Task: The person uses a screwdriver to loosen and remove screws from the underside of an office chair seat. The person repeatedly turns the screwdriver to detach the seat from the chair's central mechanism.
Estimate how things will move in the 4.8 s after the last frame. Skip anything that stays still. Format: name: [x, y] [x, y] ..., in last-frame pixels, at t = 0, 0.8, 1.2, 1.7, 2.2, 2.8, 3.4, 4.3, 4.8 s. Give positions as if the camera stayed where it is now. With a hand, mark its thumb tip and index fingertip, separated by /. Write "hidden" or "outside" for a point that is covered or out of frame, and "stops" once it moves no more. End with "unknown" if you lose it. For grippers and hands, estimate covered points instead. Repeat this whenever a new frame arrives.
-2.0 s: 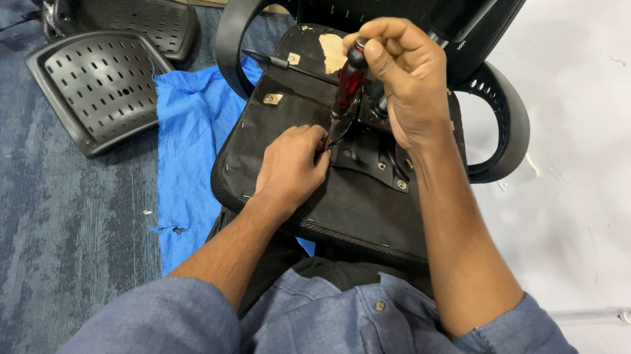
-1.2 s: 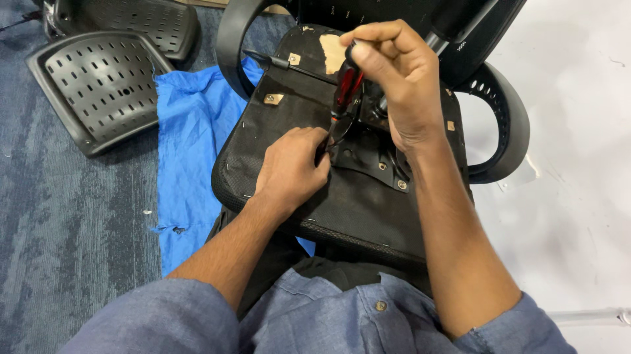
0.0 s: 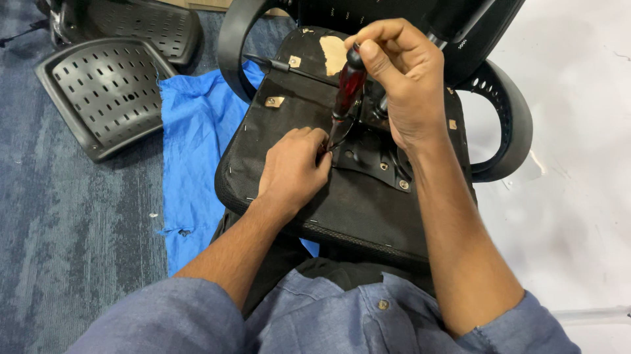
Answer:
right hand: [361, 41]/[357, 37] [357, 43]/[361, 33] [362, 41]/[358, 38] [364, 44]/[354, 45] [363, 39]/[353, 42] [353, 50]/[358, 39] [347, 51]/[356, 35] [363, 50]/[357, 43] [367, 51]/[358, 46]

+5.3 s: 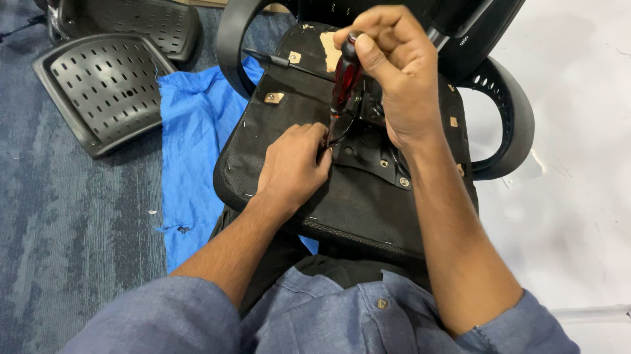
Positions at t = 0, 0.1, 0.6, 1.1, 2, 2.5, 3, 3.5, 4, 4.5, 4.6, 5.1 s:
red and black screwdriver: [342, 85] [340, 84] [344, 87] [346, 87] [343, 89] [342, 91] [355, 87] [350, 92] [349, 93] [352, 90] stops
right hand: [359, 39]/[357, 27] [356, 42]/[348, 37] [366, 48]/[357, 42] [367, 40]/[360, 43] [355, 48]/[353, 40] [359, 49]/[354, 47] [373, 40]/[377, 32] [363, 55]/[361, 50] [372, 49]/[360, 45] [376, 42]/[367, 37] [384, 47]/[369, 50] [379, 46]/[369, 48]

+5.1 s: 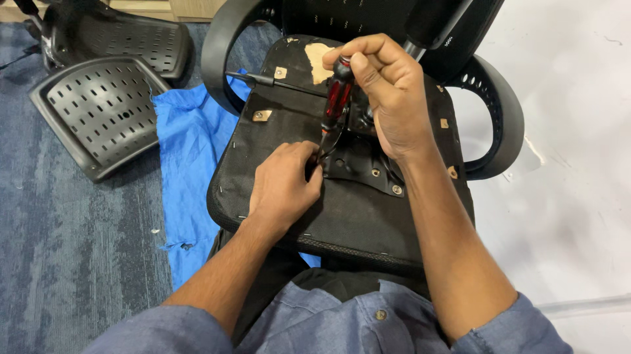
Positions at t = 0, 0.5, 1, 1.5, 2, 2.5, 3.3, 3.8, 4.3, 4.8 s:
right hand: [357, 62]/[348, 63] [354, 59]/[346, 59] [349, 68]/[339, 66] [348, 61]/[339, 61] [353, 66]/[342, 61] [357, 66]/[346, 66] [336, 60]/[339, 48] [338, 64]/[339, 46] [343, 73]/[336, 62] [336, 78]/[330, 67]

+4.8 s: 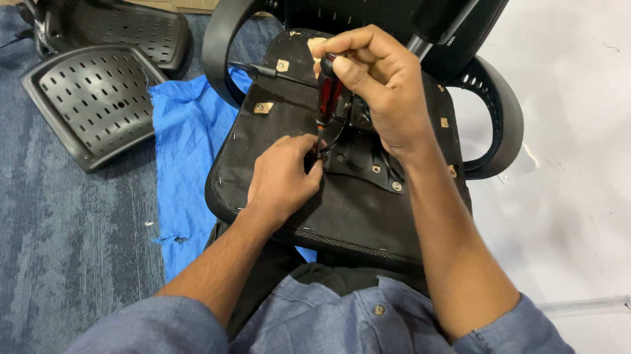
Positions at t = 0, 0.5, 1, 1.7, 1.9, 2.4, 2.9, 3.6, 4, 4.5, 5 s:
right hand: [340, 71]/[334, 60] [336, 67]/[326, 56] [335, 45]/[328, 40] [341, 47]/[347, 31] [352, 53]/[339, 47] [332, 57]/[324, 51] [337, 55]/[322, 52] [329, 56]/[330, 40] [338, 51]/[349, 42] [330, 49]/[335, 45] [329, 54]/[332, 43]

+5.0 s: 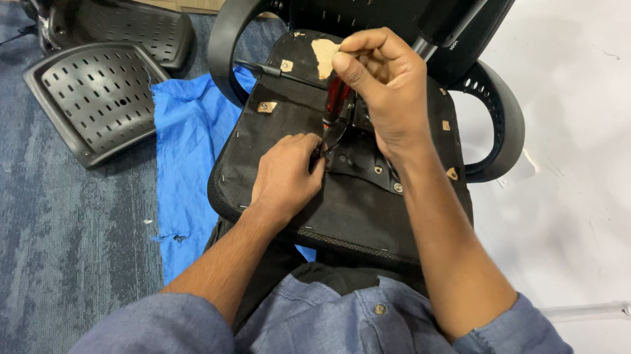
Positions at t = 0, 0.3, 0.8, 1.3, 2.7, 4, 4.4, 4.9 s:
red and black screwdriver: [334, 100] [333, 102] [333, 100] [341, 100] [372, 94] [468, 131] [457, 134] [446, 136]
left hand: [322, 159]/[318, 150] [321, 163]/[317, 154] [319, 162]/[317, 153] [320, 160]/[320, 150] [337, 161]/[336, 148] [409, 184]/[409, 180] stops
right hand: [336, 55]/[339, 44] [338, 65]/[339, 54] [340, 60]/[342, 46] [356, 51]/[348, 47] [383, 66]/[397, 33] [489, 92]/[508, 92] [479, 89]/[494, 93] [465, 86]/[474, 95]

